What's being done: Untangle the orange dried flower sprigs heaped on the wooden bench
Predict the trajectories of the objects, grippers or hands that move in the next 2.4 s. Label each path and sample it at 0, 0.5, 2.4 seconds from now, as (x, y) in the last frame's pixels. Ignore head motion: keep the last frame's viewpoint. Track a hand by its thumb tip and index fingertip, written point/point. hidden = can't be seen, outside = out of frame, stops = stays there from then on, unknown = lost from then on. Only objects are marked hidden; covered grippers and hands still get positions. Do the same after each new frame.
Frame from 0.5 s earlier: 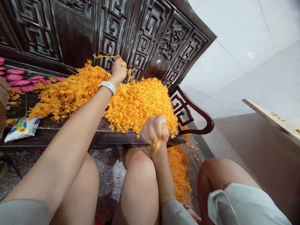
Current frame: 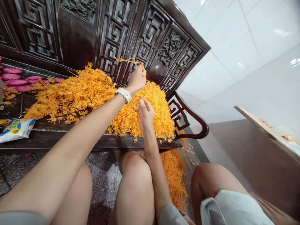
orange flower sprig: (138, 64) (122, 65) (140, 66)
left hand: (144, 73)/(146, 72) (129, 62)/(128, 63) (145, 65)/(143, 65)
right hand: (141, 99)/(140, 99) (166, 122)/(159, 123) (149, 107)/(148, 107)

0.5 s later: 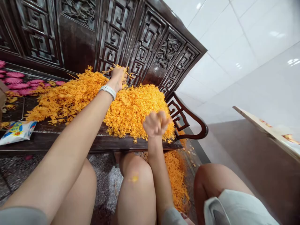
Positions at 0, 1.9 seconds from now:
orange flower sprig: (120, 69) (138, 70)
left hand: (127, 66)/(126, 67) (143, 69)/(140, 69)
right hand: (163, 123)/(156, 124) (147, 109)/(146, 109)

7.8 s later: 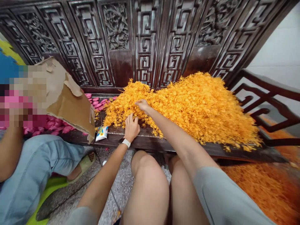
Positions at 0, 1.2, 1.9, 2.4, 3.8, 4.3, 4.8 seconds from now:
orange flower sprig: hidden (153, 92) (158, 106) (163, 99) outside hidden (255, 78)
left hand: (137, 124)/(138, 118) (129, 104)/(122, 98) (141, 109)/(140, 103) (138, 109)/(135, 100) (138, 109)/(132, 104) (145, 101)/(138, 97) (262, 95)/(250, 95)

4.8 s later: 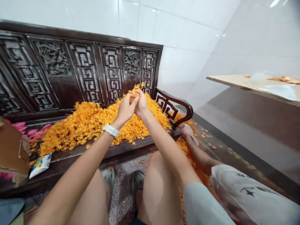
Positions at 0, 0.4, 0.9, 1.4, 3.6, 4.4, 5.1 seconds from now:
orange flower sprig: (135, 92) (127, 102) (134, 110) (129, 114) (119, 99) (100, 96) (114, 99)
left hand: (139, 100)/(137, 100) (131, 103)/(130, 106) (139, 108)/(132, 112) (128, 100)/(125, 111) (122, 99)/(122, 95) (106, 95)/(107, 95) (120, 96)/(122, 98)
right hand: (135, 91)/(131, 95) (139, 100)/(136, 101) (137, 97)/(137, 106) (129, 93)/(129, 103) (136, 99)/(135, 102) (133, 110)/(129, 116) (127, 98)/(128, 100)

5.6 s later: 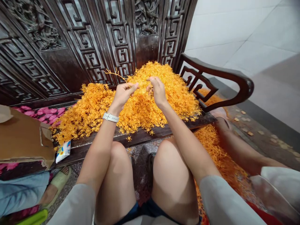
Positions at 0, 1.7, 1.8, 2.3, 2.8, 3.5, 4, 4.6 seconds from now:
orange flower sprig: (127, 82) (109, 61) (94, 67) (125, 82) (143, 91) (138, 92) (137, 93) (123, 85)
left hand: (139, 83)/(138, 90) (117, 69)/(118, 83) (102, 67)/(109, 83) (129, 83)/(128, 83) (146, 96)/(148, 89) (142, 88)/(141, 91) (133, 77)/(133, 94) (114, 73)/(121, 91)

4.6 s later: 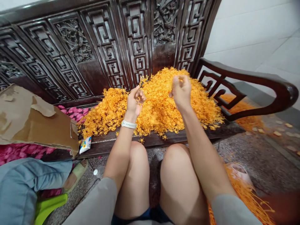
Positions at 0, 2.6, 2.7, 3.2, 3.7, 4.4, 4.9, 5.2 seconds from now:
orange flower sprig: (140, 91) (153, 82) (161, 96) (156, 92) (166, 81) (159, 86) (153, 97) (161, 96)
left hand: (133, 81)/(137, 96) (155, 80)/(150, 85) (161, 87)/(159, 93) (152, 87)/(159, 89) (156, 99)/(168, 86) (163, 89)/(160, 90) (161, 92)/(158, 95) (159, 86)/(163, 94)
right hand: (176, 77)/(171, 79) (182, 91)/(175, 90) (183, 90)/(177, 89) (178, 92)/(175, 94) (193, 90)/(193, 89) (173, 92)/(170, 94) (173, 92)/(177, 98) (170, 92)/(169, 95)

